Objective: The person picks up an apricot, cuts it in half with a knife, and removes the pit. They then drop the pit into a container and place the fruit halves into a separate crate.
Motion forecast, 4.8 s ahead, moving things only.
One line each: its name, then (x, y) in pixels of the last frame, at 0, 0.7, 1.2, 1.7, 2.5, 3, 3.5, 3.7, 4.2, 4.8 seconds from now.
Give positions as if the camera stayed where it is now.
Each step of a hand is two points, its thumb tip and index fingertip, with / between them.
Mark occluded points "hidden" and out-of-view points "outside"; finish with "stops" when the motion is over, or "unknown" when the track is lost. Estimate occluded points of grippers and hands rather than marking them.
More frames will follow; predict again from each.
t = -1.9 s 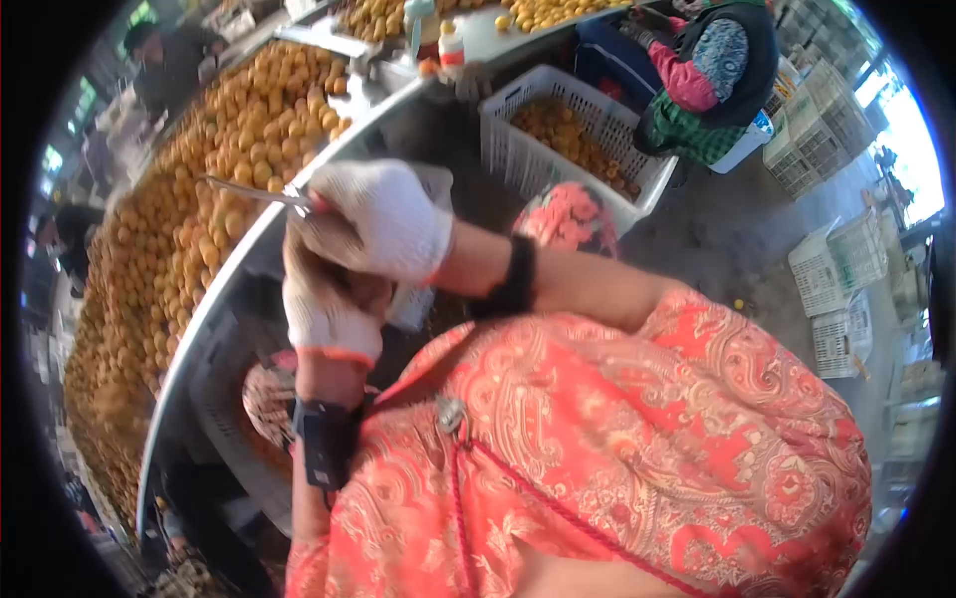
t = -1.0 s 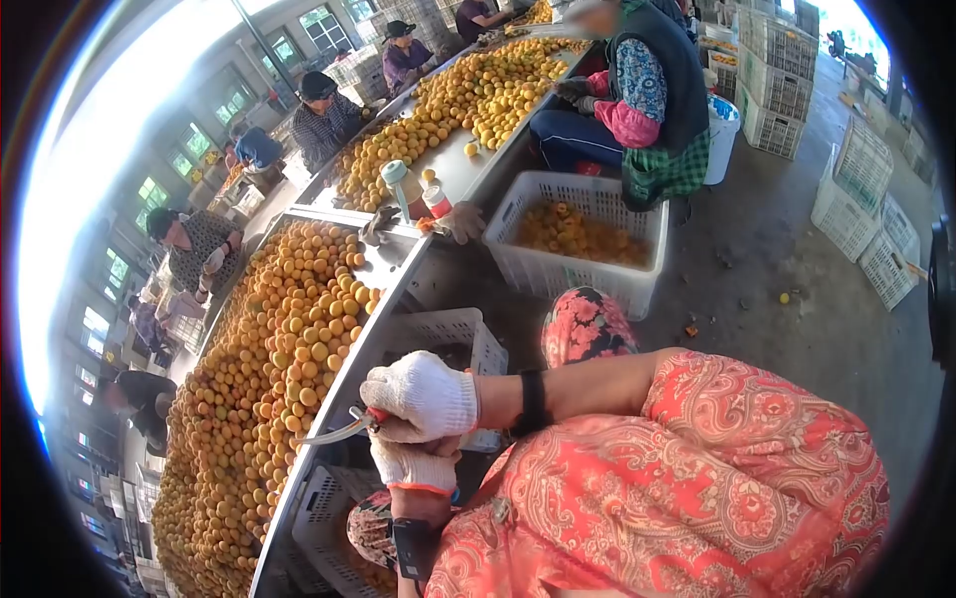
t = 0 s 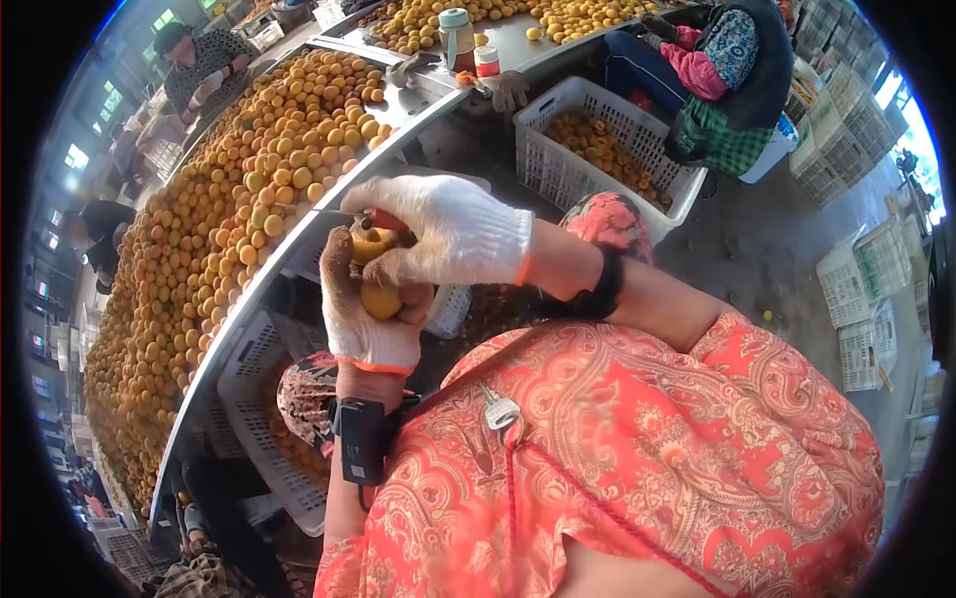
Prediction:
red-handled curved knife: (367, 217) (386, 220) (349, 262) (382, 184) (428, 179) (423, 189) (363, 221) (365, 229) (374, 229) (374, 227)
yellow-orange apricot: (375, 269) (330, 274) (335, 293) (330, 314) hidden hidden hidden hidden hidden hidden
yellow-orange apricot: hidden hidden hidden hidden hidden (273, 207) (303, 213) (307, 218) (303, 214) (308, 207)
left hand: (336, 227)/(379, 222) (294, 234)/(351, 220) (289, 251)/(341, 237) (291, 273)/(333, 271) (237, 257)/(235, 248) (279, 214)/(270, 198) (313, 228)/(294, 185) (323, 242)/(299, 185) (322, 226)/(298, 182) (328, 210)/(305, 179)
right hand: (375, 253)/(369, 214) (356, 247)/(364, 211) (340, 285)/(336, 254) (344, 216)/(350, 218) (425, 205)/(432, 213) (420, 206)/(423, 216) (370, 243)/(373, 238) (374, 255)/(382, 245) (383, 251)/(390, 239) (383, 253)/(391, 232)

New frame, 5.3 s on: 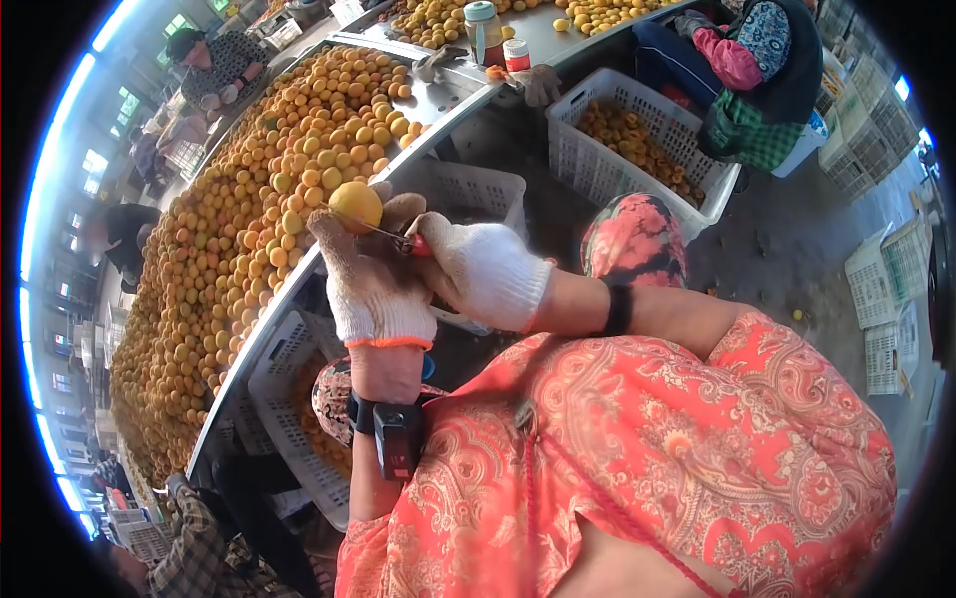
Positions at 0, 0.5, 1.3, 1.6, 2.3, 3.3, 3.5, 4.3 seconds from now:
red-handled curved knife: (408, 242) (425, 229) (433, 223) (437, 221) (430, 166) (438, 153) (420, 167) (467, 137)
yellow-orange apricot: (354, 208) (382, 201) (406, 196) (410, 194) (422, 206) hidden hidden (448, 234)
left hand: (321, 221)/(372, 185) (358, 198)/(378, 184) (386, 202)/(418, 189) (392, 193)/(421, 190) (425, 212)/(431, 192) (405, 184)/(426, 183) (391, 200)/(418, 186) (406, 224)/(445, 222)
right hand: (412, 265)/(429, 237) (436, 259)/(447, 241) (441, 249)/(444, 229) (442, 243)/(452, 226) (426, 197)/(445, 178) (438, 172)/(453, 169) (423, 185)/(435, 180) (456, 145)/(458, 166)

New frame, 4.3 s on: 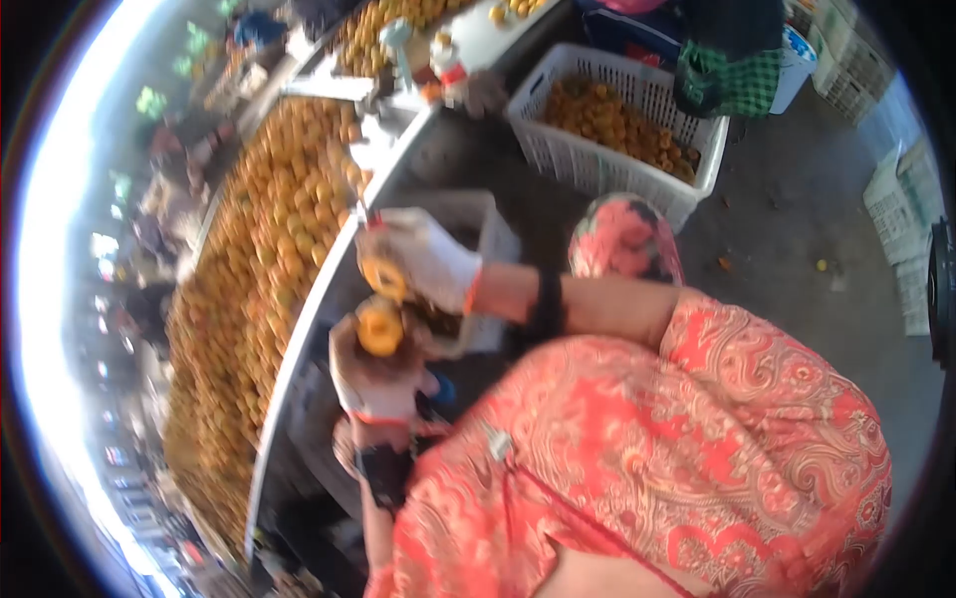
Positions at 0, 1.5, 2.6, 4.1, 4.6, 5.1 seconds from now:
red-handled curved knife: (367, 218) (312, 235) (334, 199) (400, 188) (426, 180) (397, 261)
yellow-orange apricot: (379, 318) (376, 381) (351, 359) hidden (389, 315) (342, 341)
left hand: (343, 315)/(380, 300) (389, 378)/(367, 326) (361, 338)/(350, 301) (428, 306)/(403, 280) (361, 288)/(384, 292) (325, 325)/(342, 320)
right hand: (359, 231)/(367, 252) (265, 258)/(330, 311) (247, 266)/(284, 289) (350, 206)/(394, 242) (393, 184)/(421, 210) (399, 280)/(405, 281)

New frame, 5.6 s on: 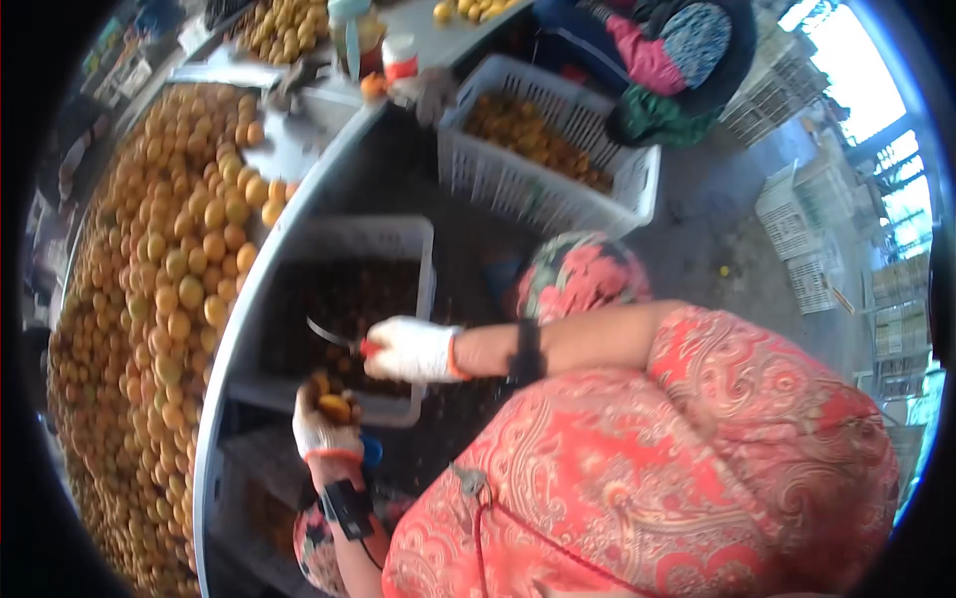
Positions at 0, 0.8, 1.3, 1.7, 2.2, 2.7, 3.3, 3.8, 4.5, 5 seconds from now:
red-handled curved knife: (360, 347) (392, 363) (400, 360) (395, 368) (385, 378) (379, 382) (369, 382) (401, 403) (399, 482) (417, 492)
yellow-orange apricot: (332, 399) (331, 425) (277, 587) (306, 571) hidden hidden hidden hidden hidden hidden
yellow-green apricot: hidden hidden hidden hidden hidden (168, 362) (180, 416) (295, 547) (329, 507) (348, 534)
left hand: (303, 378)/(318, 374) (306, 404)/(319, 402) (251, 587)/(244, 568) (280, 571)/(277, 571) (192, 493)/(186, 479) (178, 370)/(154, 352) (166, 418)/(174, 401) (314, 581)/(273, 506) (356, 525)/(309, 467) (377, 552)/(298, 493)
right hand: (373, 371)/(379, 369) (408, 387)/(407, 371) (416, 383)/(416, 365) (408, 386)/(411, 367) (400, 394)/(402, 376) (398, 399)/(399, 382) (387, 398)/(384, 381) (406, 428)/(415, 432) (420, 509)/(419, 483) (432, 524)/(435, 493)

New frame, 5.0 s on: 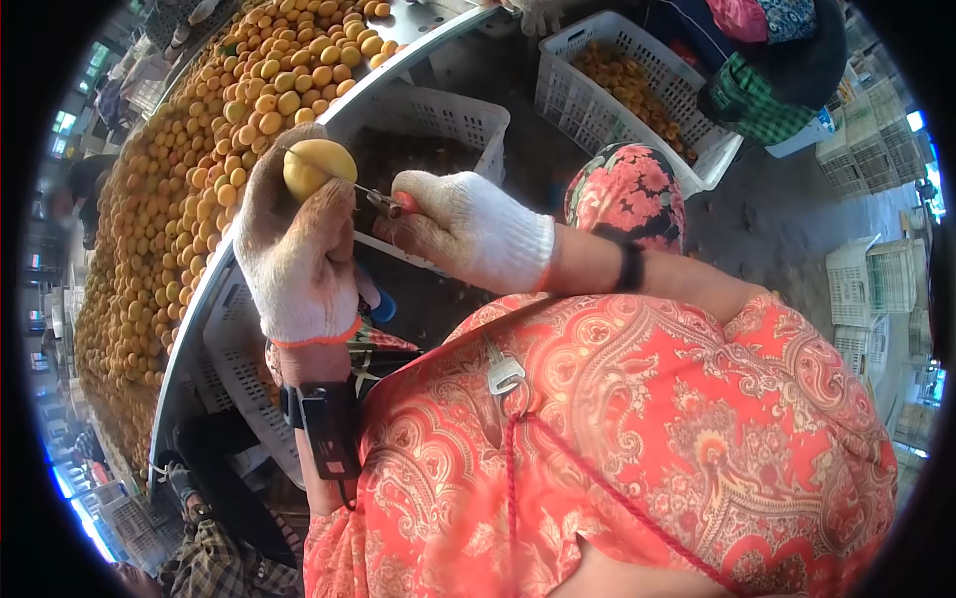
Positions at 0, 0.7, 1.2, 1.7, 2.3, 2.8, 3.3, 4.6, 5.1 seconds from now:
red-handled curved knife: (391, 202) (391, 195) (399, 190) (394, 195) (408, 184) (413, 160) (417, 168) stops
yellow-green apricot: (320, 170) (319, 154) (344, 149) (357, 164) (366, 160) (356, 139) (354, 148) (376, 134) (391, 143)
left hand: (330, 182)/(311, 130) (296, 157)/(330, 130) (297, 143)/(344, 126) (307, 153)/(366, 142) (348, 156)/(369, 142) (351, 159)/(351, 104) (351, 171)/(348, 115) (343, 136)/(365, 104) (346, 140)/(392, 133)
right hand: (386, 230)/(406, 226) (387, 227)/(396, 247) (395, 224)/(397, 211) (396, 228)/(405, 221) (404, 211)/(394, 222) (406, 212)/(404, 186) (412, 217)/(399, 177) (425, 199)/(445, 176) (428, 203)/(447, 183)

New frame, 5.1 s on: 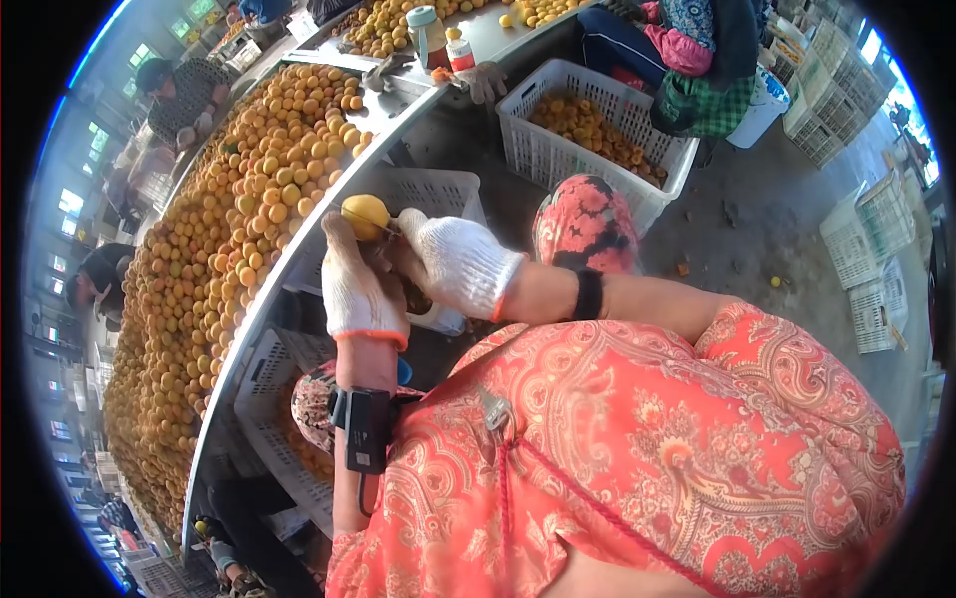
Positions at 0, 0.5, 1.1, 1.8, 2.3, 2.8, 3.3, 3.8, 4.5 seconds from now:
red-handled curved knife: (390, 230) (384, 223) (362, 170) (343, 185) (363, 174) (353, 190) (333, 222) (370, 116) (413, 100)
yellow-green apricot: (364, 217) (354, 208) (335, 232) (348, 232) hidden hidden hidden (366, 265) (374, 253)
left hand: (332, 218)/(365, 210) (331, 205)/(358, 199) (325, 242)/(349, 219) (349, 226)/(347, 203) (352, 205)/(367, 192) (340, 208)/(367, 207) (332, 232)/(359, 216) (323, 244)/(368, 225) (385, 240)/(393, 226)
right hand: (397, 256)/(410, 240) (382, 251)/(406, 236) (345, 201)/(364, 191) (327, 191)/(339, 199) (354, 183)/(358, 192) (351, 200)/(352, 195) (340, 231)/(339, 220) (343, 94)/(373, 143) (361, 102)/(370, 143)

